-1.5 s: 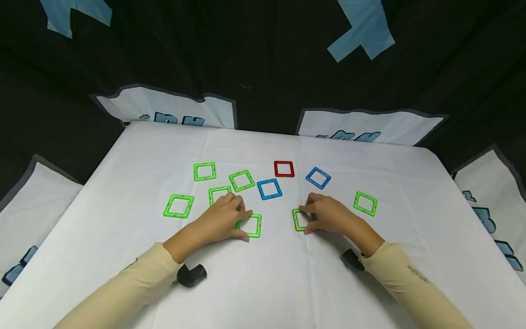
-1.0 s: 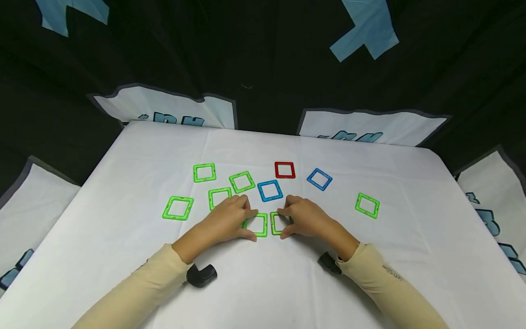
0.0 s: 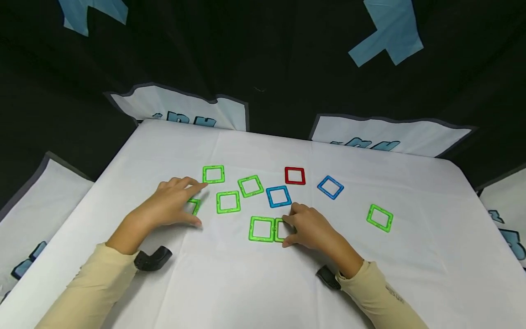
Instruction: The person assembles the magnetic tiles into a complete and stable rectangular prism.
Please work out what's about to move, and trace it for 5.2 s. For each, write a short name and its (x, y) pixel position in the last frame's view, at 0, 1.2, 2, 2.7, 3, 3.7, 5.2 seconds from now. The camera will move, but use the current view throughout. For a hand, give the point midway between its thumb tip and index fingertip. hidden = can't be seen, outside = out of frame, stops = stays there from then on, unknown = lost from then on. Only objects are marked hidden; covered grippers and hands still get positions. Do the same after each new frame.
green square magnetic tile: (285, 230) (286, 230) (277, 241) (276, 244) stops
green square magnetic tile: (187, 210) (239, 217) (241, 234) (237, 238) stops
green square magnetic tile: (228, 202) (228, 202) (228, 202) (228, 202) (228, 202) (232, 200) (249, 224)
left hand: (201, 204) (240, 218) (239, 233) (235, 237) stops
right hand: (277, 232) (276, 232) (269, 242) (263, 237) (237, 206) (230, 208) (253, 224)

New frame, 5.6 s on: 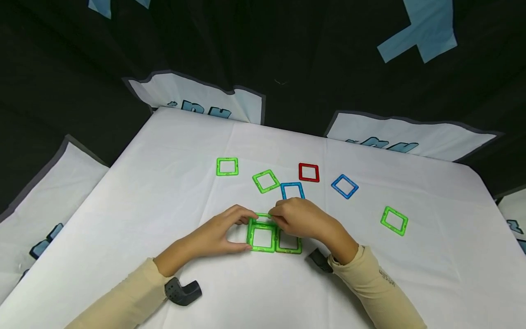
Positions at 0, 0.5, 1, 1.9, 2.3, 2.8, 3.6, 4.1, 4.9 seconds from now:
green square magnetic tile: (228, 166) (228, 166) (228, 166) (243, 171) (270, 210) (264, 226) stops
right hand: (266, 220) (264, 219) (242, 174) (239, 173) (265, 214) (260, 230) (261, 228) (261, 228) (265, 203)

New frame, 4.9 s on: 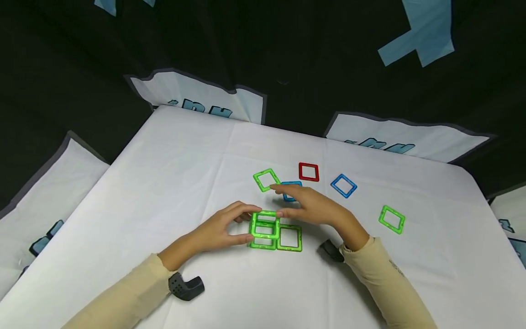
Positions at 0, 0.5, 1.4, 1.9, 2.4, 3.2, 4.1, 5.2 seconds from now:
green square magnetic tile: (267, 180) (267, 181) (275, 193) (284, 183) (286, 174) (311, 157) (264, 258) (263, 243)
blue square magnetic tile: (293, 191) (293, 191) (297, 197) (291, 201) (295, 186) (312, 198) (322, 205) (322, 205)
right hand: (266, 201) (255, 172) (271, 184) (285, 180) (290, 169) (312, 155) (260, 251) (263, 236)

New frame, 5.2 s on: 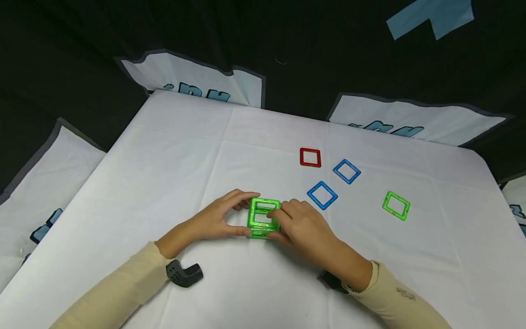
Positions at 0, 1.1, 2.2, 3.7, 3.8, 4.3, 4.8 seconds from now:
blue square magnetic tile: (322, 195) (322, 192) (305, 198) (293, 206) stops
blue square magnetic tile: (347, 171) (347, 171) (347, 171) (347, 171) (347, 171) (352, 169) (322, 181)
right hand: (262, 226) (306, 191) (295, 198) (309, 176) (317, 172) (341, 168) (315, 181)

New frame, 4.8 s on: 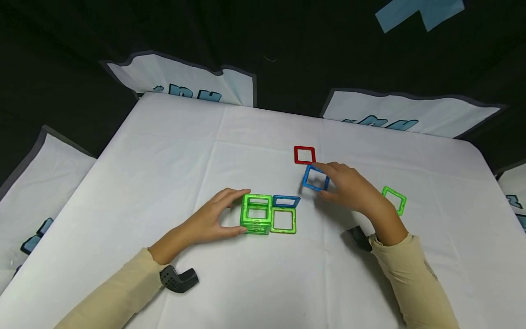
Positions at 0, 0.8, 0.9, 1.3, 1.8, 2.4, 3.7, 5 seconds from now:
blue square magnetic tile: (316, 179) (288, 209) stops
green square magnetic tile: (393, 201) (393, 201) (393, 201) (393, 201) (393, 201) (392, 199) (310, 213) (300, 216)
right hand: (309, 180) (282, 211) (281, 212) (281, 213) (309, 194) (371, 191) (292, 209) (302, 156)

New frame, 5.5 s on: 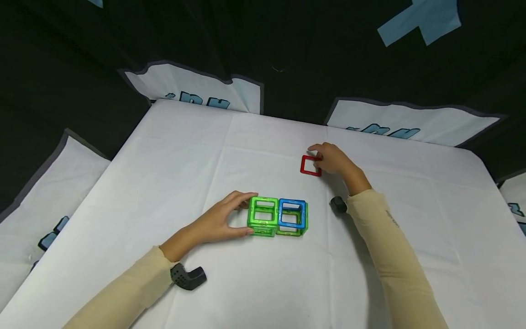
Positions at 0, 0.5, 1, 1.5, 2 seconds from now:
red square magnetic tile: (311, 165) (326, 183) (306, 224) (288, 241) (290, 232)
right hand: (305, 158) (322, 177) (304, 218) (286, 233) (288, 230)

